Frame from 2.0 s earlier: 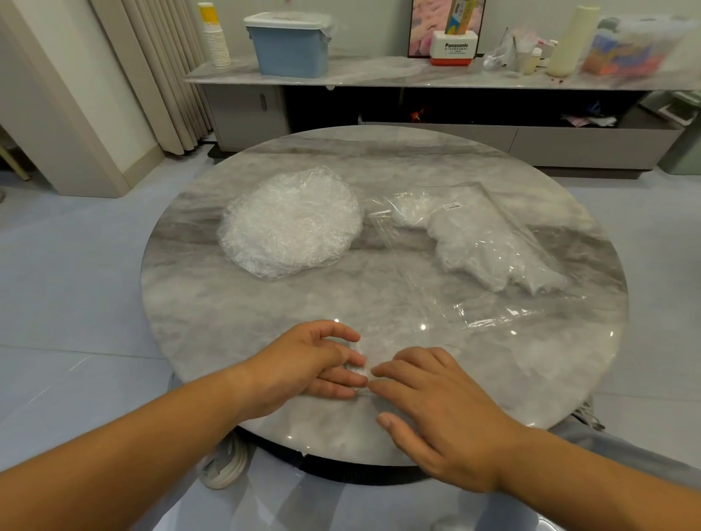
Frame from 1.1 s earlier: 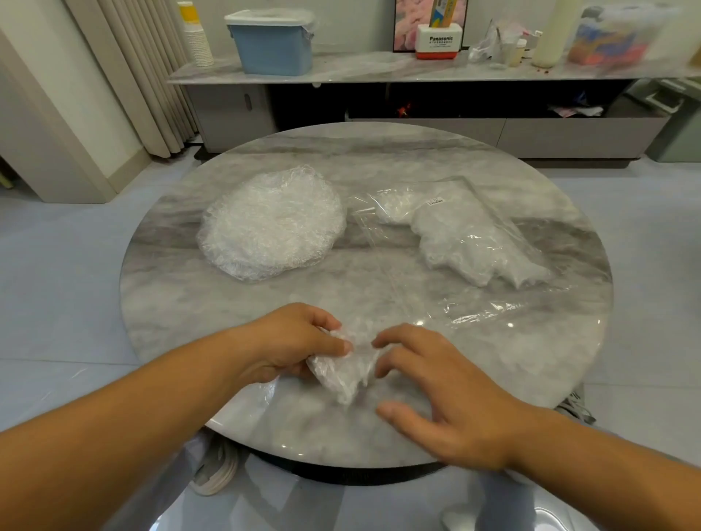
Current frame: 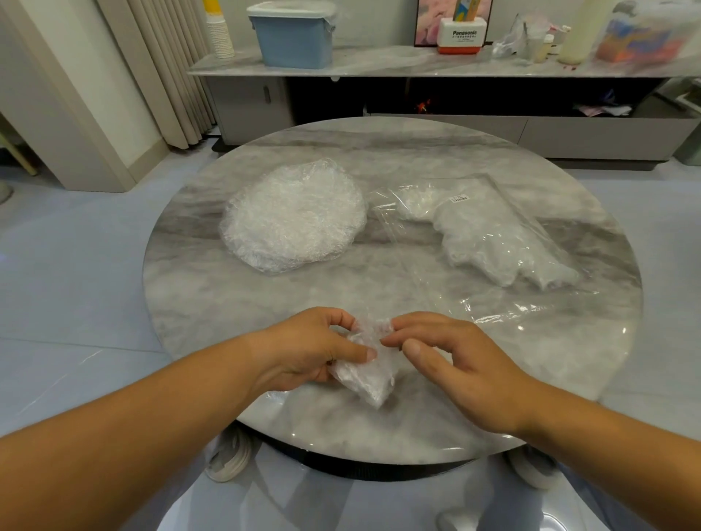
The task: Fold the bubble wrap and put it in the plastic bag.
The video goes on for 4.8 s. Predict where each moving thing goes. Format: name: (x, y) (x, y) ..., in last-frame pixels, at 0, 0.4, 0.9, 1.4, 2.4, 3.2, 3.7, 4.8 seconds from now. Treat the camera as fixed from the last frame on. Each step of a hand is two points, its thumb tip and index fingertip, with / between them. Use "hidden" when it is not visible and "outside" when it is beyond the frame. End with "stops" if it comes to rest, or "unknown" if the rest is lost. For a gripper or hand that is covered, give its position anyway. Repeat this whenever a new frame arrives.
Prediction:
clear crinkled plastic wrap: (369, 366) (358, 374) (354, 350) (438, 297) (491, 290) (446, 258) stops
left hand: (373, 360)/(368, 337) (370, 345)/(375, 341) (358, 343)/(358, 318) (438, 293)/(428, 257) (500, 347)/(473, 283) (476, 365)/(462, 298) (476, 361)/(466, 307) (314, 249)/(300, 252)
right hand: (405, 343)/(378, 350) (384, 407)/(372, 381) (400, 397)/(377, 335) (480, 261)/(449, 303) (550, 236)/(500, 292) (521, 241)/(473, 278) (526, 246)/(495, 292) (370, 312)/(393, 326)

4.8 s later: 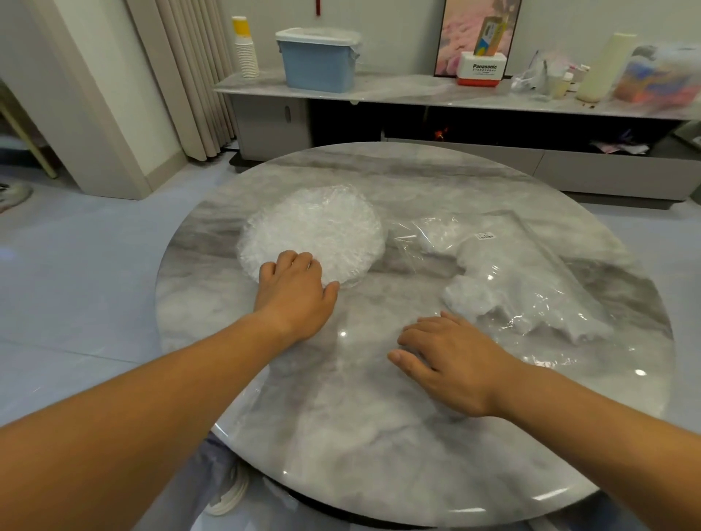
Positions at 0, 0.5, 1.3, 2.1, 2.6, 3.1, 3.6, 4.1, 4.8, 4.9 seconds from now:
clear crinkled plastic wrap: hidden (352, 263) (365, 361) (359, 353) (368, 358) (354, 363) (325, 376) (334, 384) (355, 383) (359, 380)
left hand: (334, 277)/(318, 278) (336, 324)/(328, 281) (350, 396)/(343, 382) (347, 354)/(316, 311) (347, 346)/(311, 310) (339, 343)/(307, 310) (313, 352)/(315, 355) (325, 371)/(289, 370) (354, 347)/(339, 355) (354, 349)/(350, 358)
right hand: (392, 352)/(411, 365) (397, 364)/(385, 336) (407, 390)/(387, 401) (378, 412)/(363, 387) (371, 289)/(370, 315) (364, 300)/(353, 321) (354, 434)/(340, 396) (357, 446)/(355, 425) (349, 445)/(343, 427) (353, 452)/(347, 433)

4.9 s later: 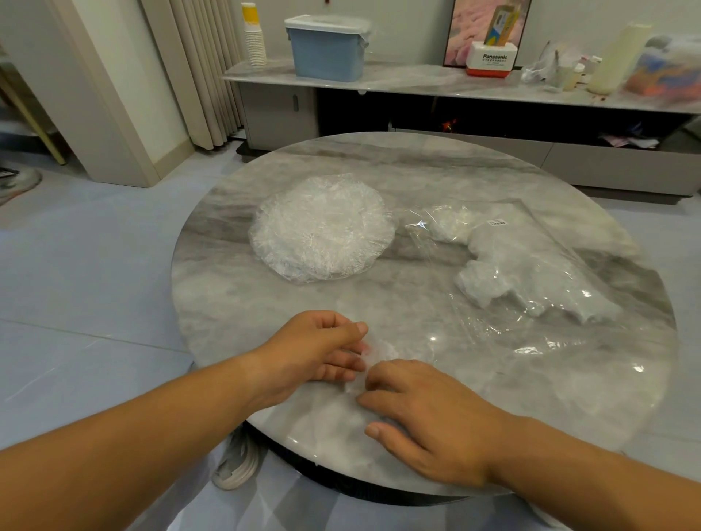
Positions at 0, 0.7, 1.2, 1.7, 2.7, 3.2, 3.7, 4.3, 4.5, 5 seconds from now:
clear crinkled plastic wrap: (371, 359) (370, 372) (377, 367) (392, 343) (379, 356) (405, 324) (540, 316) (543, 334) (517, 313) (481, 288)
left hand: (367, 329)/(363, 339) (376, 344)/(361, 326) (378, 358)/(368, 341) (387, 337)/(385, 325) (391, 307)/(391, 336) (402, 323)/(404, 299) (514, 284)/(510, 290) (537, 376)/(497, 313) (539, 384)/(501, 312) (524, 393)/(498, 323)
right hand: (367, 424)/(359, 408) (391, 445)/(384, 418) (405, 434)/(390, 398) (445, 295)/(408, 324) (406, 390)/(389, 354) (454, 310)/(427, 332) (632, 278)/(571, 315) (617, 295)/(559, 341) (584, 283)/(527, 325) (566, 270)/(514, 299)

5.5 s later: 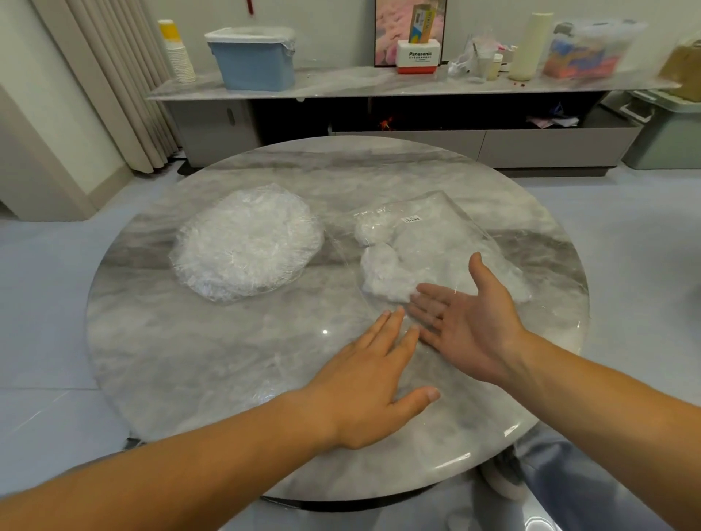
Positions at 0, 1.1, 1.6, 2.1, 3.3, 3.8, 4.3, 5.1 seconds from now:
clear crinkled plastic wrap: hidden hidden (274, 280) (269, 347) (288, 335) (297, 334) (295, 335) (259, 355)
left hand: (435, 389)/(418, 321) (274, 287)/(260, 291) (267, 328)/(266, 321) (270, 430)/(276, 350) (270, 342)/(248, 323) (279, 340)/(250, 309) (279, 339)/(252, 306) (264, 362)/(248, 323)
right hand: (472, 255)/(417, 291) (316, 332)/(332, 342) (317, 333)/(324, 338) (292, 426)/(298, 422) (305, 377)/(310, 376) (294, 289)/(313, 314) (273, 273)/(279, 296) (277, 375)/(272, 354)

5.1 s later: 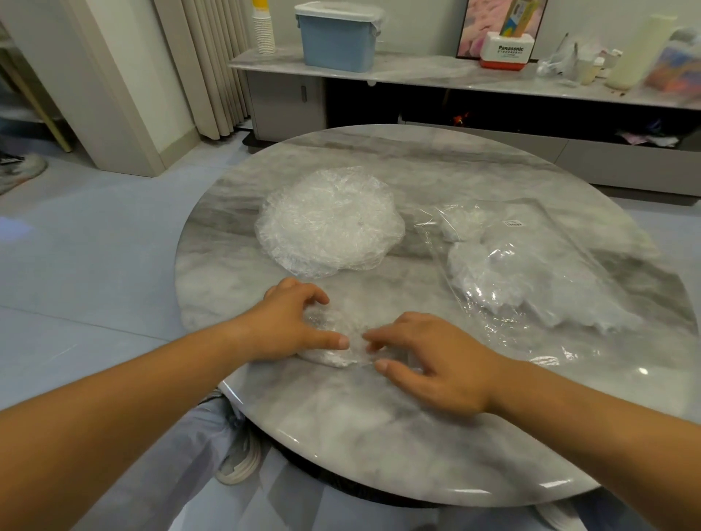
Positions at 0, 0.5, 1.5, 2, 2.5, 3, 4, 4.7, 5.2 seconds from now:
clear crinkled plastic wrap: (348, 337) (360, 347) (393, 346) (398, 347) (388, 362) (400, 346) (387, 353) (489, 315) (586, 363)
left hand: (354, 345)/(331, 303) (349, 329)/(314, 331) (375, 299)/(379, 327) (386, 330)/(387, 323) (400, 350)/(382, 329) (402, 333)/(397, 318) (400, 319)/(393, 333) (481, 319)/(482, 278) (562, 380)/(526, 372)
right hand: (376, 362)/(360, 339) (385, 396)/(369, 372) (384, 402)/(376, 383) (404, 405)/(397, 383) (416, 411)/(402, 388) (450, 278)/(413, 310) (407, 403)/(388, 324) (545, 286)/(496, 324) (654, 294)/(585, 358)

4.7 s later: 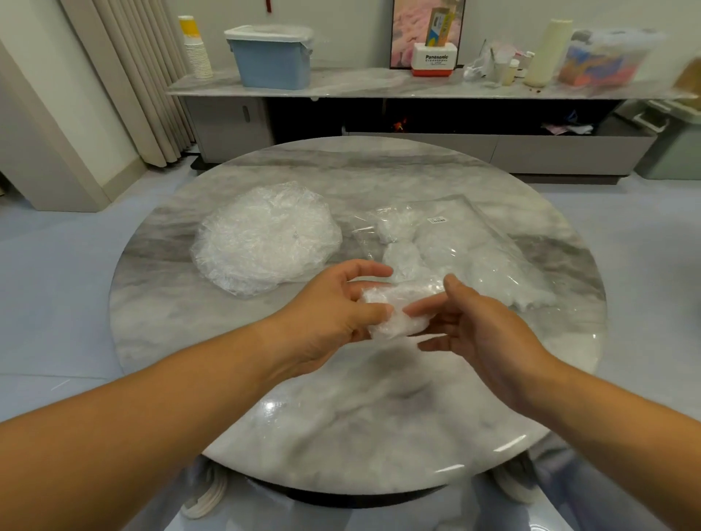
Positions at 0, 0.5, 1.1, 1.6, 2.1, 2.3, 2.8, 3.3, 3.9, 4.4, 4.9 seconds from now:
clear crinkled plastic wrap: (399, 309) (493, 340) (471, 342) (467, 322) (434, 287) (423, 283) (423, 283) hidden hidden hidden hidden
clear crinkled plastic wrap: hidden hidden hidden hidden hidden hidden hidden hidden (272, 252) (272, 248) (313, 314)
left hand: (393, 313)/(394, 275) (475, 359)/(452, 356) (462, 364)/(444, 339) (463, 366)/(430, 297) (478, 386)/(450, 309) (462, 383)/(443, 313) (452, 388)/(442, 324) (324, 292)/(309, 279) (285, 280)/(272, 254) (296, 294)/(286, 269) (304, 412)/(311, 376)
right hand: (442, 276)/(407, 315) (539, 270)/(498, 335) (503, 279)/(476, 343) (512, 273)/(472, 323) (469, 246)/(418, 286) (475, 248)/(431, 277) (482, 274)/(463, 316) (391, 295)/(396, 317) (342, 330)/(367, 337) (333, 325)/(343, 316) (340, 397)/(332, 382)

